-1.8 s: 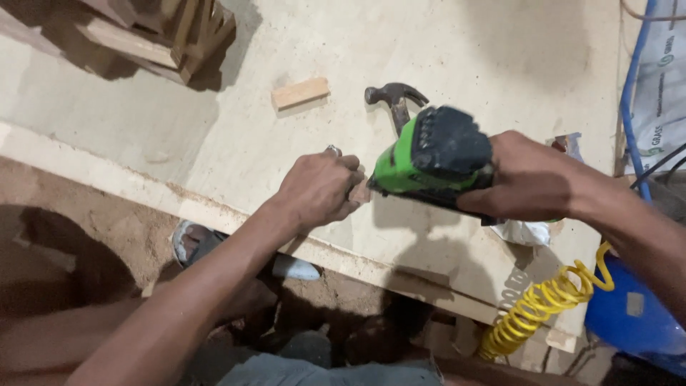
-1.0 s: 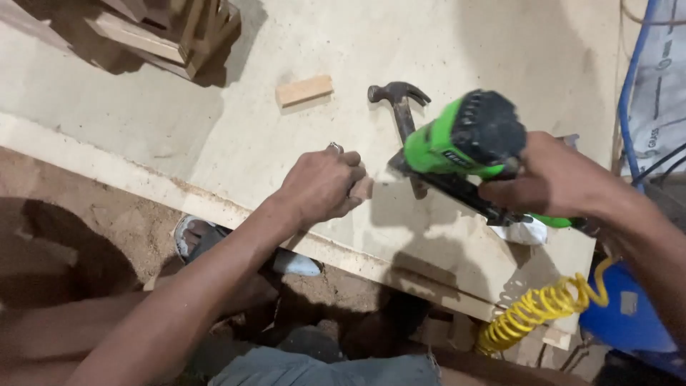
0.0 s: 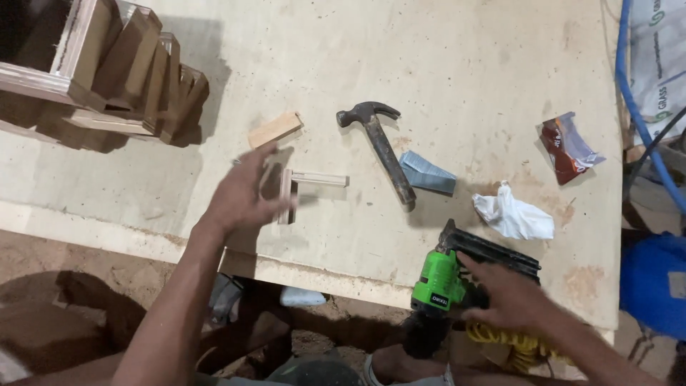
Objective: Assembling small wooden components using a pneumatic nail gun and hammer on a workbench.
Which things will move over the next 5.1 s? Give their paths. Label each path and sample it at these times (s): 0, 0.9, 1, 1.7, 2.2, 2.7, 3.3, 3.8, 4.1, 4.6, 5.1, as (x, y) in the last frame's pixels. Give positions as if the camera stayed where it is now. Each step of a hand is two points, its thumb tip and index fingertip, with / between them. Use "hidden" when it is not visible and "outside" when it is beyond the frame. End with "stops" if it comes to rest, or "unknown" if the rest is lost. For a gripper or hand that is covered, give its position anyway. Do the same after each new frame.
green pneumatic nail gun: (461, 281) (497, 306) stops
joined wooden frame assembly: (298, 188) (298, 188) (298, 188) (298, 188) (298, 188) (298, 188) (298, 188) (298, 188) (298, 188) (296, 185) (297, 159)
tan wooden block: (274, 130) (278, 127) (283, 107) (402, 239) (406, 243) (406, 248) (396, 243) (375, 191) (386, 167) (444, 135) (379, 190)
white plastic glue bag: (514, 214) (526, 207) (533, 210) (473, 289) (484, 300) (491, 309) (495, 285) (531, 202) stops
left hand: (300, 199)/(279, 145) (278, 132)/(268, 128) (282, 126)/(280, 128) (410, 250)/(417, 227) (415, 256)/(421, 228) (418, 263)/(421, 233) (387, 237)/(407, 230) (363, 184)/(360, 164) (371, 169)/(373, 141) (264, 215)/(301, 196) (320, 185)/(300, 142)
right hand: (465, 312)/(464, 251) (535, 199)/(522, 184) (536, 189)/(522, 190) (451, 281)/(439, 270) (454, 294)/(438, 273) (459, 299)/(441, 276) (458, 255)/(474, 270) (470, 187)/(500, 161) (383, 191)/(381, 159) (478, 149)/(420, 125) (365, 216)/(376, 194)

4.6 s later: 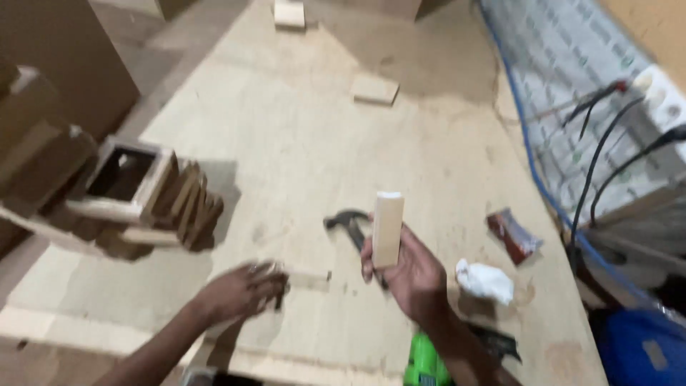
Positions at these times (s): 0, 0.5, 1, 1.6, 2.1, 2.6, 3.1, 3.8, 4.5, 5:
green pneumatic nail gun: (450, 359) (450, 359) (450, 359) (450, 359) (450, 359) (450, 359) (450, 359) (450, 359) (430, 348) (332, 288)
joined wooden frame assembly: (287, 281) (289, 256) (318, 297) (316, 305) (316, 306) (316, 305) (316, 306) (321, 309) (330, 304) (327, 305)
tan wooden block: (387, 229) (355, 279) (334, 304) (330, 313) (330, 312) (329, 312) (331, 312) hidden hidden hidden
left hand: (259, 310)/(291, 290) (307, 275)/(291, 243) (327, 311)/(325, 283) (328, 318)/(325, 292) (330, 322)/(327, 292) (326, 318)/(326, 295) (324, 320)/(325, 296) (328, 317)/(327, 296) (336, 318)/(319, 308) (333, 319)/(314, 311)
right hand: (405, 235)/(370, 224) (345, 301)/(353, 281) (325, 315)/(326, 304) (327, 312)/(322, 304) (329, 310)/(327, 307) (331, 313)/(326, 309) (328, 313)/(330, 313) (384, 324)/(383, 297) outside/(453, 343) (398, 315)/(399, 311)

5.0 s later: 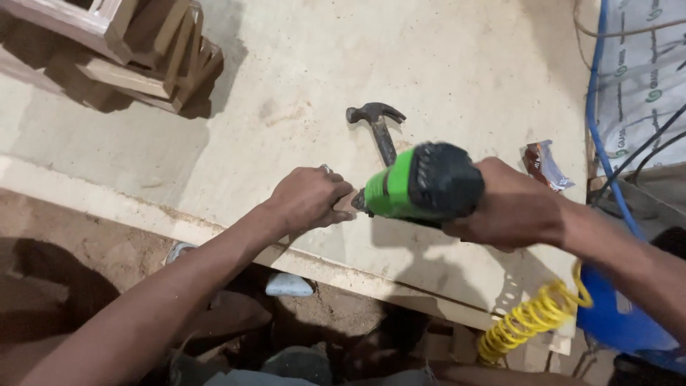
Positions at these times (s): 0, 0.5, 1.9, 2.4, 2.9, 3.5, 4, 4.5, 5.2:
green pneumatic nail gun: (423, 188) (392, 186) (440, 170) hidden hidden (459, 262) (478, 260) stops
joined wooden frame assembly: (345, 202) (346, 203) (351, 196) (336, 193) (319, 192) (321, 175) (359, 182) (405, 223) (426, 244)
white plastic glue bag: (506, 212) (506, 212) (506, 212) (506, 212) (506, 212) (506, 212) (499, 201) (501, 197) (498, 259)
left hand: (353, 218)/(332, 206) (349, 215)/(331, 207) (359, 223)/(374, 177) (341, 165)/(340, 166) (313, 164)/(299, 154) (324, 217)/(338, 136) (374, 226)/(364, 156) (417, 267)/(415, 193) (414, 292)/(454, 197)
right hand: (444, 229)/(445, 225) (418, 217)/(430, 213) (454, 213)/(439, 189) (453, 218)/(455, 219) unknown

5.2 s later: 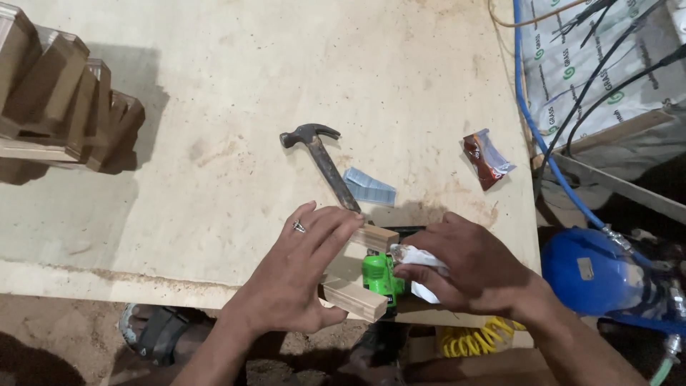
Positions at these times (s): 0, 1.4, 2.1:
joined wooden frame assembly: (348, 268) (307, 240) (299, 232)
white plastic glue bag: (421, 268) (452, 233) hidden
left hand: (349, 317)/(361, 219) (325, 281)/(319, 193) (232, 252)/(241, 192)
right hand: (399, 274)/(402, 253) (434, 210)/(429, 214) (317, 232)/(323, 212)

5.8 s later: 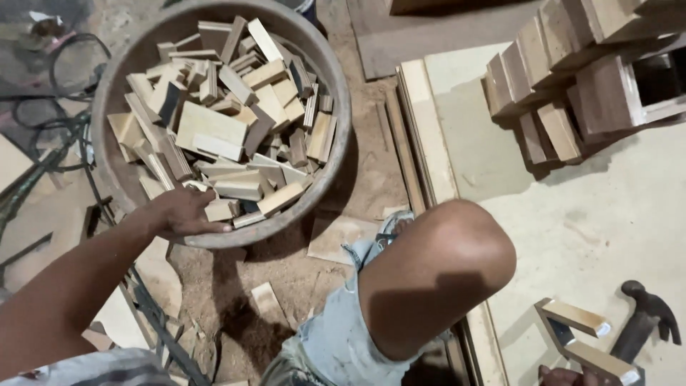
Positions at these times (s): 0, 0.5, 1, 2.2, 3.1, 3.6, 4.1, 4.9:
joined wooden frame assembly: (570, 338) (570, 338) (570, 338) (570, 338) (570, 338) (570, 338) (564, 336) (599, 342)
light plywood block: hidden hidden hidden hidden (532, 184) (668, 221) outside outside
pale cream wooden block: hidden hidden hidden (306, 125) (551, 230) stops
left hand: (230, 228)/(216, 196) (230, 231)/(204, 208) (232, 213)/(219, 194) (285, 139)/(281, 135) (531, 199)/(511, 180) (683, 233)/(673, 230) outside outside

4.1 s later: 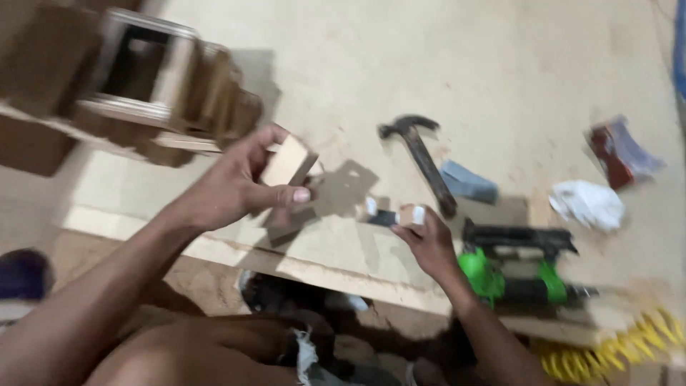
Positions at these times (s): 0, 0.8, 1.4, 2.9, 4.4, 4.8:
joined wooden frame assembly: (388, 216) (387, 205) (387, 203) (401, 236) stops
light plywood block: (287, 166) (403, 256) (367, 313) (405, 224) (405, 224) (402, 229)
left hand: (305, 191)/(306, 156) (416, 265)/(450, 250) (344, 333)/(357, 316) (412, 242)/(413, 215) (407, 242)/(413, 216) (408, 246)/(412, 219)
right hand: (394, 225)/(406, 207) (406, 222)/(409, 224) (394, 223)/(407, 208) (400, 241)/(396, 219) (406, 239)/(398, 218) (513, 309)/(504, 256)

